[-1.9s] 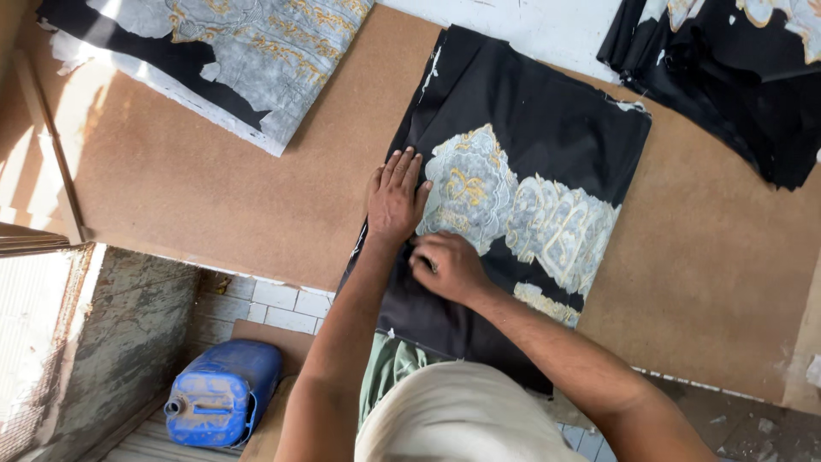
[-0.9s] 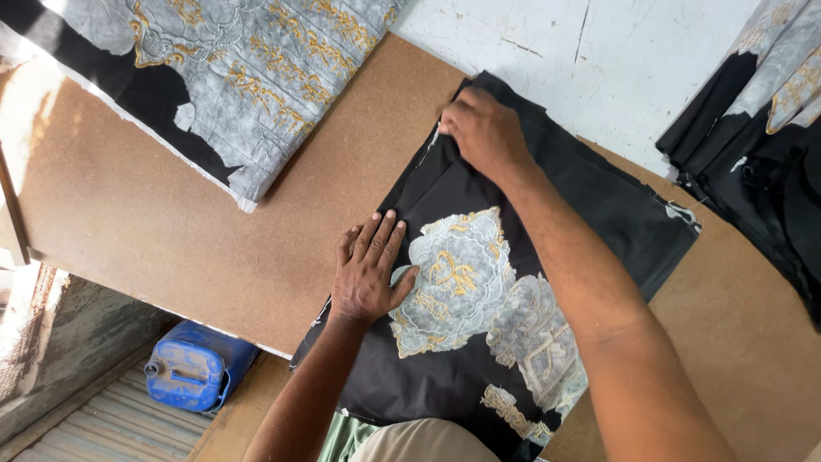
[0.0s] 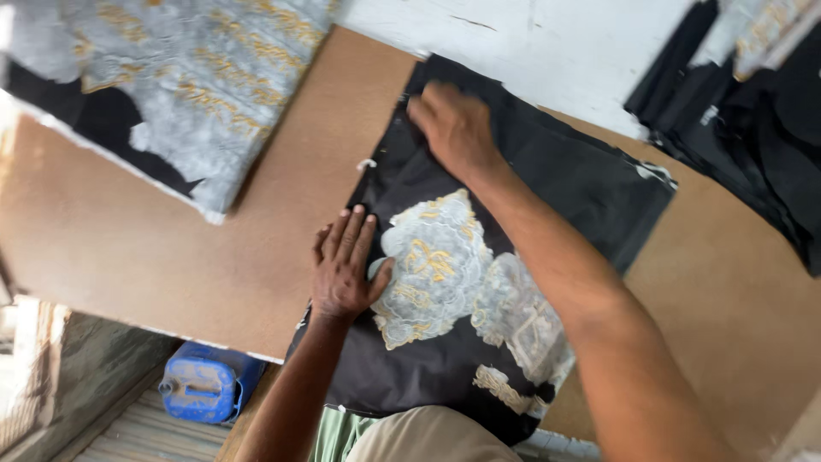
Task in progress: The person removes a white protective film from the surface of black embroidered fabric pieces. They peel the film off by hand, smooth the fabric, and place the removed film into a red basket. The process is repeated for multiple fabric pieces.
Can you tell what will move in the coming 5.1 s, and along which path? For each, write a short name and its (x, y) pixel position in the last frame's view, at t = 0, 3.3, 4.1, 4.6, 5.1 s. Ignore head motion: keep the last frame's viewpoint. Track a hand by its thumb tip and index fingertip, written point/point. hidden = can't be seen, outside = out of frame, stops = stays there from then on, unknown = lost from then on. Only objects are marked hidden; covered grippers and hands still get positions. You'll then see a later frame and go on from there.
right hand: (424, 99)/(423, 92) (482, 362)/(527, 342) (485, 357)/(530, 338) (495, 334)/(545, 306) (523, 430)/(577, 418)

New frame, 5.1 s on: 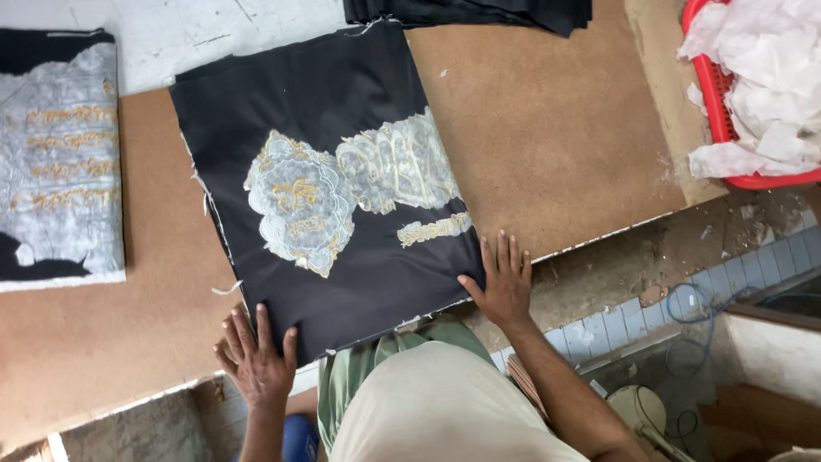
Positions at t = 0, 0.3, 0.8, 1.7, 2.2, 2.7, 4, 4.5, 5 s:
black embroidered fabric piece: (327, 193) (344, 209) (358, 229) (350, 215) (348, 205) (315, 181) stops
left hand: (293, 327)/(259, 304) (296, 341)/(242, 360) (433, 296)/(404, 263) (422, 294)/(404, 264) (374, 311)/(343, 283) (256, 341)/(216, 327) (245, 302)/(220, 280) stops
right hand: (456, 275)/(483, 235) (477, 277)/(489, 255) (479, 308)/(483, 285) (459, 322)/(457, 310) (475, 323)/(475, 299) (249, 324)/(237, 301) (130, 178)/(135, 177) (105, 175)/(131, 154) (88, 129)/(103, 95)

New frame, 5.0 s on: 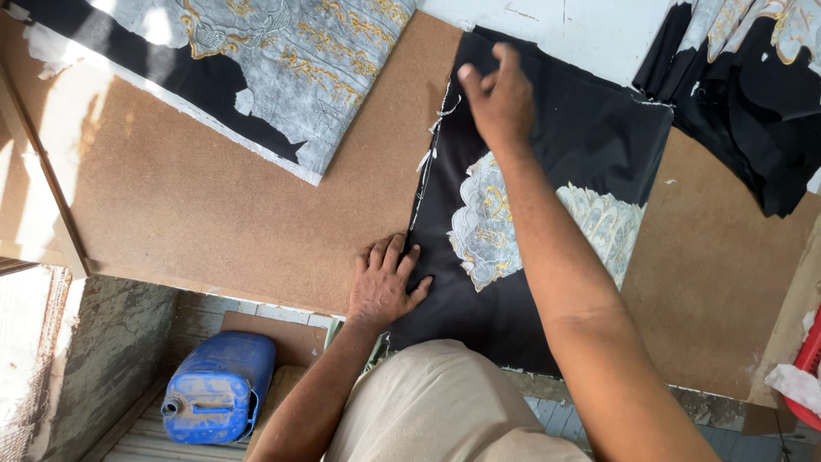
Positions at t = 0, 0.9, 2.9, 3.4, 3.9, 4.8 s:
black embroidered fabric piece: (539, 205) (539, 205) (671, 273) (593, 244) (588, 229) (588, 229)
small torn white film piece: hidden hidden (606, 395) (585, 343) (572, 283) (586, 263)
large torn white film sheet: hidden hidden (770, 142) (646, 161) (640, 154) (640, 154)
right hand: (454, 63)/(491, 43) (561, 272)/(604, 260) outside (585, 390)/(612, 341) (652, 322)/(657, 319) (628, 326)/(648, 309)

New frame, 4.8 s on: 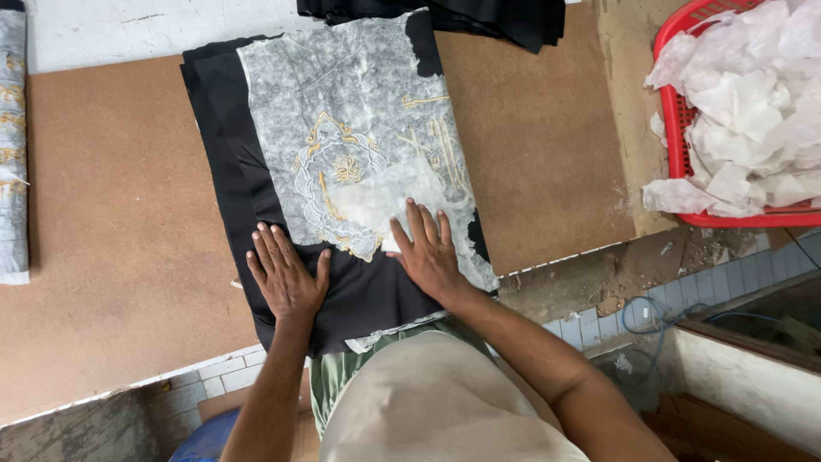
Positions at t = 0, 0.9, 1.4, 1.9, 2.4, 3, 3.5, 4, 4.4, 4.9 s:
black embroidered fabric piece: (340, 180) (340, 180) (340, 180) (340, 180) (340, 180) (340, 180) (340, 180) (340, 180) (320, 176) (315, 157)
small torn white film piece: (400, 201) (477, 191) (532, 200) (793, 152) (611, 177) stops
large torn white film sheet: (340, 80) (340, 80) (340, 80) (340, 80) (340, 80) (330, 86) (336, 78) (335, 71) (364, 60) (403, 43)
left hand: (326, 249)/(272, 226) (332, 246)/(279, 224) (335, 247)/(279, 224) (340, 250)/(287, 231) (323, 252)/(264, 229) (323, 275)/(257, 248) (311, 248)/(265, 213) (284, 168)/(251, 135) (288, 147)/(263, 132) (287, 103)/(246, 69)
right hand: (397, 251)/(402, 226) (469, 161)/(478, 159) (523, 177)/(524, 174) outside (495, 211)/(518, 191) (289, 187)/(300, 189) (282, 159)/(290, 150) (274, 109)/(285, 77) (350, 73)/(373, 22) (393, 19)/(402, 4)

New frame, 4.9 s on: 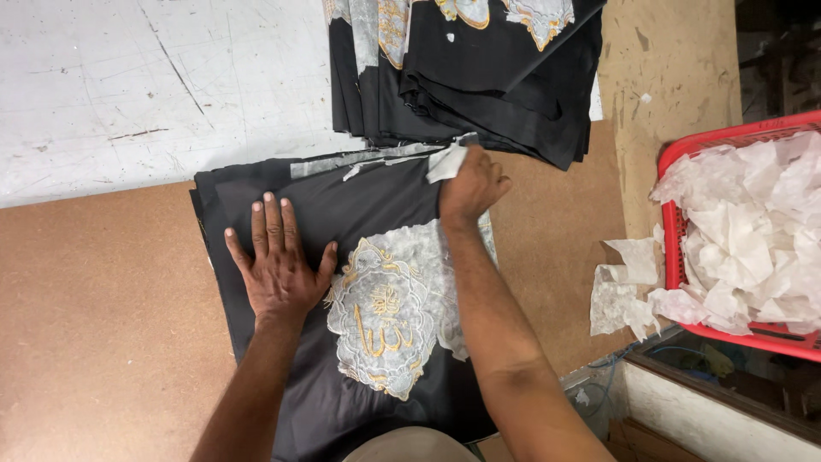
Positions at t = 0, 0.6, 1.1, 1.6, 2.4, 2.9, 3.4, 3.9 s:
large torn white film sheet: (448, 164) (556, 162) (577, 181) stops
left hand: (332, 245)/(282, 202) (333, 244)/(282, 200) (334, 245)/(283, 203) (334, 246)/(285, 204) (334, 246)/(284, 203) (324, 244)/(261, 204) (324, 243)/(264, 202) (327, 244)/(271, 202)
right hand: (447, 150)/(459, 138) (551, 161)/(591, 148) (387, 264)/(395, 244) (480, 226)/(502, 189) (516, 231)/(531, 217) (448, 200)/(465, 183) (421, 111)/(430, 111) (356, 151)/(368, 153)

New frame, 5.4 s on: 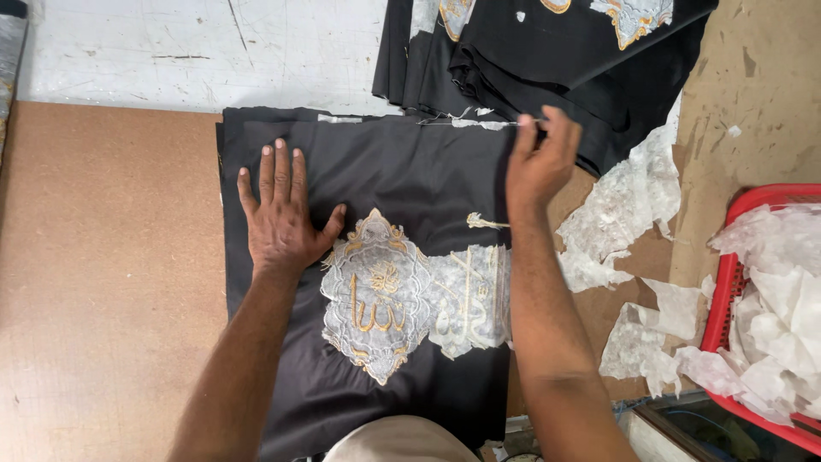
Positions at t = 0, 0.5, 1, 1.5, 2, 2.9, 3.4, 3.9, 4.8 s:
large torn white film sheet: (625, 205) (625, 205) (625, 205) (625, 205) (625, 205) (625, 205) (662, 252) (683, 324) hidden
left hand: (343, 207)/(294, 151) (343, 207)/(293, 153) (343, 208)/(295, 153) (342, 208)/(294, 154) (341, 209)/(295, 155) (339, 208)/(292, 155) (344, 226)/(302, 176) (340, 241)/(291, 204) (283, 366)/(222, 327)
right hand: (519, 117)/(534, 116) (558, 110)/(562, 117) (486, 113)/(495, 120) (488, 123)/(499, 127) (544, 120)/(545, 126) (504, 120)/(511, 120) (620, 265)/(635, 264) (631, 335)/(645, 342) (416, 455)/(442, 407)

